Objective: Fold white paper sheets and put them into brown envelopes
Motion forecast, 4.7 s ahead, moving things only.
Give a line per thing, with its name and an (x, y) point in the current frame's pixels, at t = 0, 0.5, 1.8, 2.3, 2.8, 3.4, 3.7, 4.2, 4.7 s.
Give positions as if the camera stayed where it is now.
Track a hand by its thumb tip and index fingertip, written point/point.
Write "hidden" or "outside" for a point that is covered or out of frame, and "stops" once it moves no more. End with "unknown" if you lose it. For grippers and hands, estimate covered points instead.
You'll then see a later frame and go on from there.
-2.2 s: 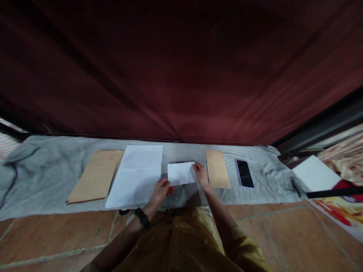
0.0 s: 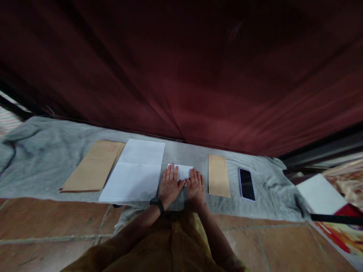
left hand: (183, 180)/(176, 167) (180, 180)/(177, 168) (181, 184)/(174, 171) (179, 195)/(177, 180) (182, 200)/(175, 183) (179, 200)/(173, 184) (179, 200)/(173, 184) (179, 200)/(174, 184) (170, 188)/(176, 181)
right hand: (188, 181)/(191, 171) (184, 177)/(184, 167) (186, 180)/(187, 170) (183, 182)/(188, 170) (184, 181)/(188, 170) (190, 181)/(193, 171) (193, 182)/(195, 172) (193, 186)/(192, 175) (186, 187)/(185, 179)

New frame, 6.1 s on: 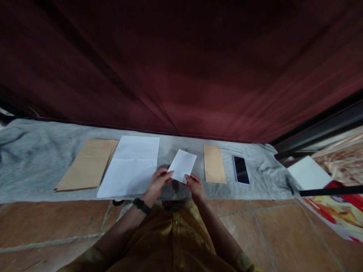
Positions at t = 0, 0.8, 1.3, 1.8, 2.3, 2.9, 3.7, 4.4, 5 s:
folded white paper sheet: (182, 166) (183, 176) (181, 176) (181, 176) (181, 175) (184, 166) (181, 175) (182, 166) (183, 167)
left hand: (175, 173)/(172, 174) (172, 171)/(172, 169) (169, 170)/(170, 167) (170, 169)/(170, 170) (169, 170)/(170, 170) (171, 169)/(167, 172) (171, 178)/(169, 181) (166, 166)/(164, 163) (123, 176)/(124, 168)
right hand: (185, 175)/(184, 175) (176, 180)/(177, 170) (182, 177)/(185, 166) (183, 176)/(186, 165) (171, 198)/(168, 185) (188, 176)/(186, 174) (193, 171)/(191, 173) (192, 170)/(194, 171) (191, 173)/(195, 170)

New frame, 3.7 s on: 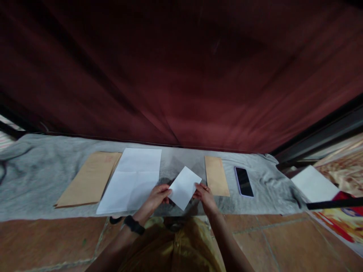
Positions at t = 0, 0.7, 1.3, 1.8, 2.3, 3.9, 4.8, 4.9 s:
folded white paper sheet: (184, 187) (185, 178) stops
brown envelope: (88, 179) (88, 179) (88, 179) (92, 180) (91, 179) (78, 176) (128, 187) (132, 190)
left hand: (174, 192)/(172, 194) (169, 179)/(167, 176) (126, 190)/(127, 181) (93, 192)/(66, 191) (91, 191)/(68, 195) (62, 189)/(57, 196) (154, 195)/(149, 192) (156, 198)/(151, 194)
right hand: (196, 184)/(194, 185) (195, 182)/(197, 184) (194, 186)/(198, 183) (194, 185)/(199, 180) (194, 185)/(200, 180) (194, 185)/(199, 180) (167, 193)/(168, 186) (159, 192)/(160, 187)

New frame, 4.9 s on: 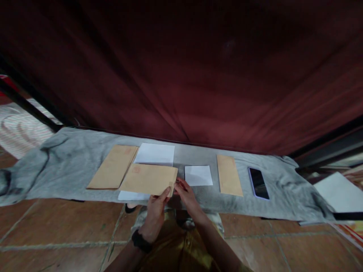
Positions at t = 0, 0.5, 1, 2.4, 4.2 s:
brown envelope: (149, 180) (154, 183) (155, 186) (160, 187) (173, 188)
left hand: (171, 189)/(166, 185) (173, 191)/(171, 191) (183, 207)/(181, 208) (172, 202)/(176, 175) (171, 200)/(180, 177)

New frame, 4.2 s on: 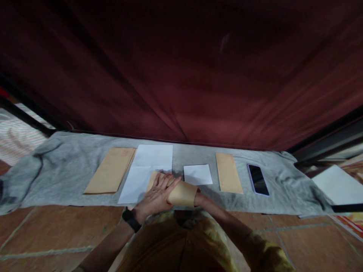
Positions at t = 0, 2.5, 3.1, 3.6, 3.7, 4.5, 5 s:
folded white paper sheet: (197, 175) (197, 175) (198, 174) (197, 174) (201, 174) (197, 183) (190, 183)
brown envelope: (172, 190) (169, 188) (164, 181) stops
left hand: (171, 202)/(179, 178) (171, 198)/(182, 176) (166, 193)/(170, 166) (163, 193)/(169, 169) stops

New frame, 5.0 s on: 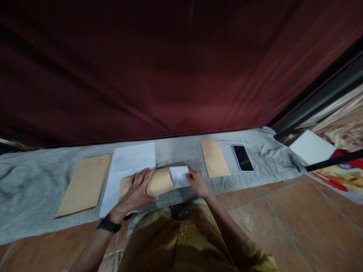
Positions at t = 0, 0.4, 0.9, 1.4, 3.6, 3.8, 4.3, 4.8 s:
brown envelope: (147, 184) (148, 185) (151, 185) (151, 185) (172, 162) stops
left hand: (152, 197)/(153, 170) (153, 198)/(155, 170) (155, 198)/(157, 171) (155, 197)/(158, 171) (169, 185)/(170, 177) (169, 184)/(169, 173) (169, 186)/(170, 174) (166, 185)/(173, 177)
right hand: (187, 176)/(185, 180) (184, 174)/(181, 176) (177, 180)/(174, 181) (177, 178)/(178, 176) (185, 178)/(186, 171) (185, 180)/(184, 172) (183, 181)/(180, 174) (182, 181)/(180, 177)

